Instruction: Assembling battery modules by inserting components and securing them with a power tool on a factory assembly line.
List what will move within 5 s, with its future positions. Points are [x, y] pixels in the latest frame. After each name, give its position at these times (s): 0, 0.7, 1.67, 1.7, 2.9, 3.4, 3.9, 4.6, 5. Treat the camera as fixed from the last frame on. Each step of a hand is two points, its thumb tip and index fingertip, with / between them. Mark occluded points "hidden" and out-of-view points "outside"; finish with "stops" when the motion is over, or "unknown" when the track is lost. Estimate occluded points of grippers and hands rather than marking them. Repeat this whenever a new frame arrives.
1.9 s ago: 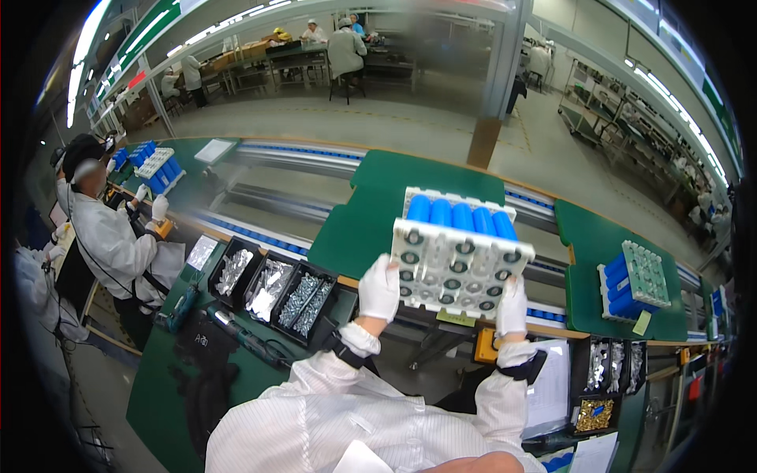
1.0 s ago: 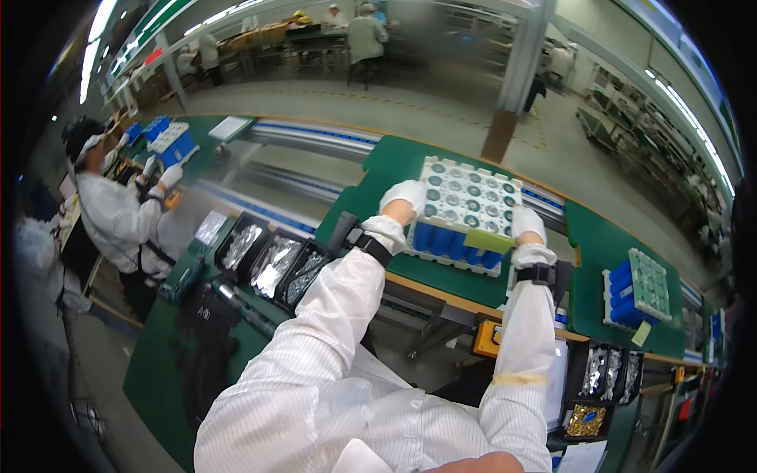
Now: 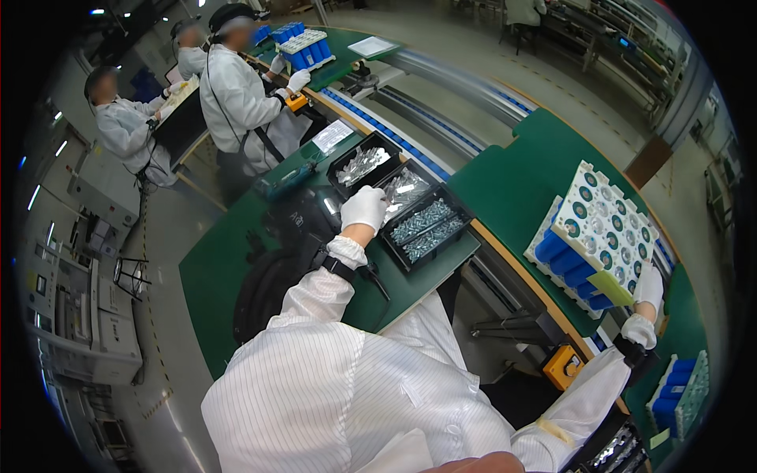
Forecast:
silver metal connector strip: hidden [379, 178] [572, 149] [571, 148] [573, 170] [582, 172] hidden hidden hidden
silver metal connector strip: hidden hidden hidden hidden hidden hidden [565, 168] [570, 175] [581, 189]
left hand: [386, 201]/[381, 201] [383, 185]/[382, 190] [568, 157]/[565, 164] [566, 157]/[564, 164] [568, 172]/[564, 180] [572, 179]/[569, 185] [563, 164]/[568, 165] [578, 179]/[576, 181] [569, 173]/[573, 177]
right hand: [649, 259]/[643, 271] [648, 259]/[643, 273] [600, 159]/[599, 157] [599, 163]/[599, 162] [593, 178]/[594, 176] [585, 170]/[582, 168] [588, 187]/[588, 181] [575, 181]/[580, 175] [582, 183]/[587, 182]

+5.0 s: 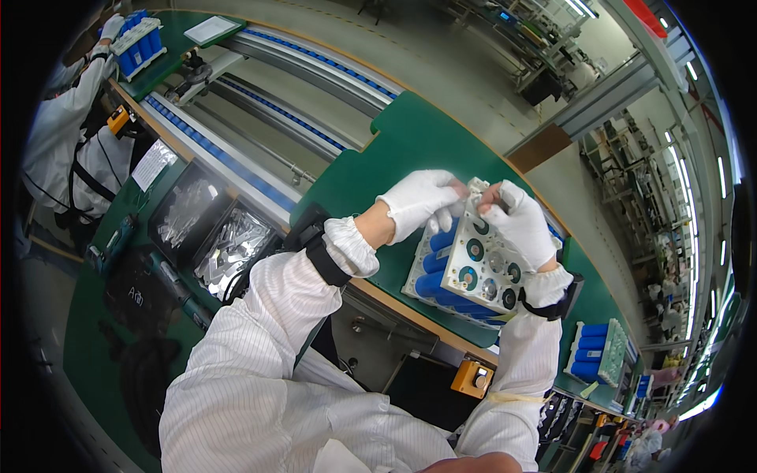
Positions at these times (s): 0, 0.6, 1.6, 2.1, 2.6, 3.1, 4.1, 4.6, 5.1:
left hand: [459, 196]/[462, 196] [465, 205]/[464, 207] [458, 270]/[444, 268] [457, 258]/[432, 265] [288, 266]/[288, 261] [274, 275]/[282, 259] [270, 259]/[276, 260] [259, 261]/[272, 253] [247, 249]/[258, 258]
right hand: [478, 210]/[483, 207] [478, 245]/[476, 237] [478, 274]/[475, 269] [479, 261]/[477, 256] [488, 243]/[471, 242] [487, 242]/[469, 246] [484, 241]/[467, 241] stops

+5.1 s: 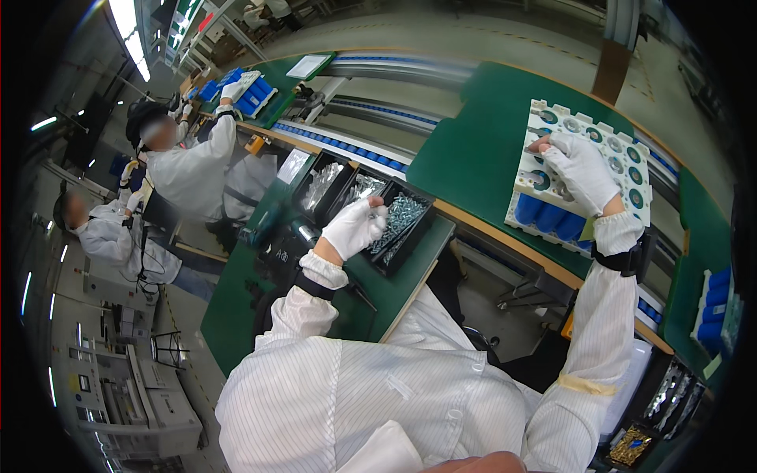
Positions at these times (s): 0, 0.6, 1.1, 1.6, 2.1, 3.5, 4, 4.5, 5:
teal electric screwdriver: [325, 260] [325, 259] [300, 194] [563, 12] [592, 51] [592, 22] [578, 10] [541, 1] outside
handful of small screws: [377, 207] hidden hidden hidden [502, 96] [518, 98] [526, 104] [536, 114] [540, 117]
left hand: [367, 196]/[377, 203] [330, 250]/[321, 271] [300, 201]/[321, 206] [476, 55]/[490, 53] [498, 88]/[507, 90] [516, 97]/[520, 94] [523, 103]/[527, 103] [534, 114]/[541, 118] [536, 119]/[541, 117]
right hand: [545, 144]/[537, 151] [544, 146]/[537, 155] [491, 159]/[485, 145] [544, 24]/[529, 36] [600, 41]/[577, 48] [610, 25]/[596, 26] [592, 18]/[580, 18] [548, 8]/[552, 8] [531, 11]/[549, 10]

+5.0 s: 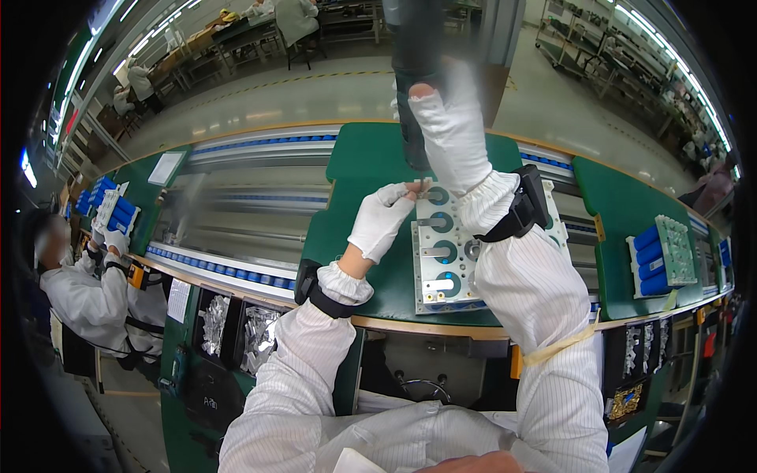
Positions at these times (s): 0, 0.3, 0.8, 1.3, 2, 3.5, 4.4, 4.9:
teal electric screwdriver: [419, 73] [403, 81] [398, 80] [418, 76] [421, 76] [471, 66] [419, 89] [448, 86]
handful of small screws: [418, 189] [415, 190] [414, 190] [402, 195] [379, 183] [400, 185] [420, 213] [385, 193]
left hand: [414, 195]/[418, 189] [411, 198]/[412, 189] [410, 194]/[411, 188] [400, 192]/[401, 180] [381, 189]/[382, 174] [395, 179]/[405, 188] [424, 217]/[432, 212] [387, 200]/[385, 187]
right hand: [401, 82]/[420, 65] [388, 93]/[409, 69] [386, 94]/[408, 69] [399, 78]/[411, 67] [412, 77]/[412, 65] [469, 51]/[464, 50] [412, 88]/[398, 73] [465, 153]/[405, 105]

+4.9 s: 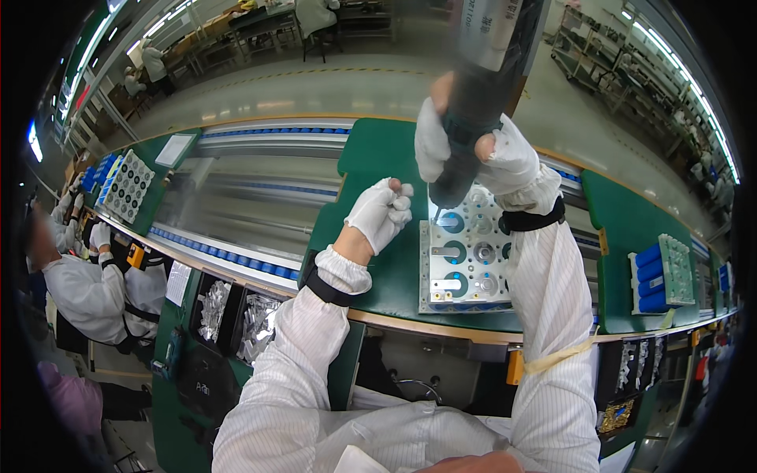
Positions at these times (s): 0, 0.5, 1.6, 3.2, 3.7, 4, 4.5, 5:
teal electric screwdriver: [479, 89] [500, 82] [501, 86] [496, 89] [496, 92] [498, 92] [483, 99] [480, 104]
handful of small screws: [399, 189] [416, 187] [432, 224] [431, 239] stops
left hand: [400, 197]/[399, 183] [417, 187]/[422, 184] [440, 235]/[439, 223] [434, 257]/[439, 246] [432, 253]/[438, 245] [436, 257]/[435, 247] [434, 255]/[438, 240] [434, 253]/[441, 240]
right hand: [492, 154]/[433, 103] [558, 112]/[453, 71] [567, 97]/[469, 60] [556, 131]/[446, 97] [554, 147]/[442, 109] [554, 152]/[439, 111] [533, 154]/[425, 121] [524, 164]/[419, 129]

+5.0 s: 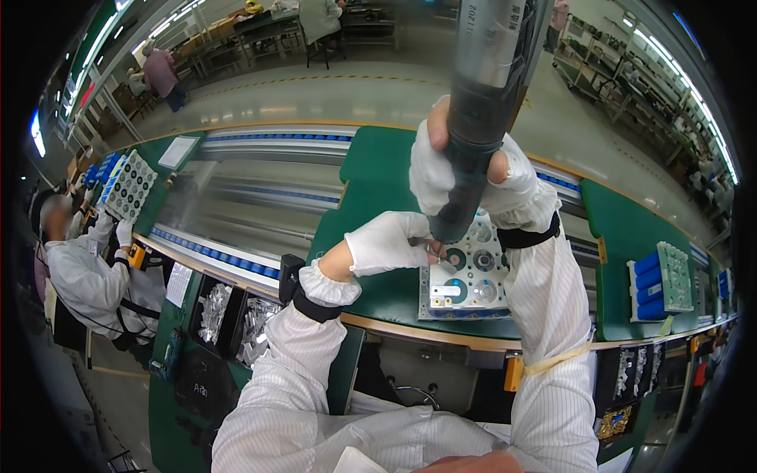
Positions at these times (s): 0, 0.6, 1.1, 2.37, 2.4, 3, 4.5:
teal electric screwdriver: [479, 116] [482, 117] [485, 121] [500, 114] [504, 115] [523, 107] [490, 140]
left hand: [433, 261]/[440, 248] [439, 264]/[440, 246] [437, 259]/[434, 243] [436, 211]/[434, 211] [436, 212]/[434, 211] [434, 246]/[431, 237] [432, 289]/[444, 269]
right hand: [521, 174]/[420, 139] [523, 187]/[420, 148] [530, 189]/[422, 155] [552, 158]/[419, 147] [551, 170]/[422, 152] [600, 109]/[513, 63] [555, 197]/[445, 160]

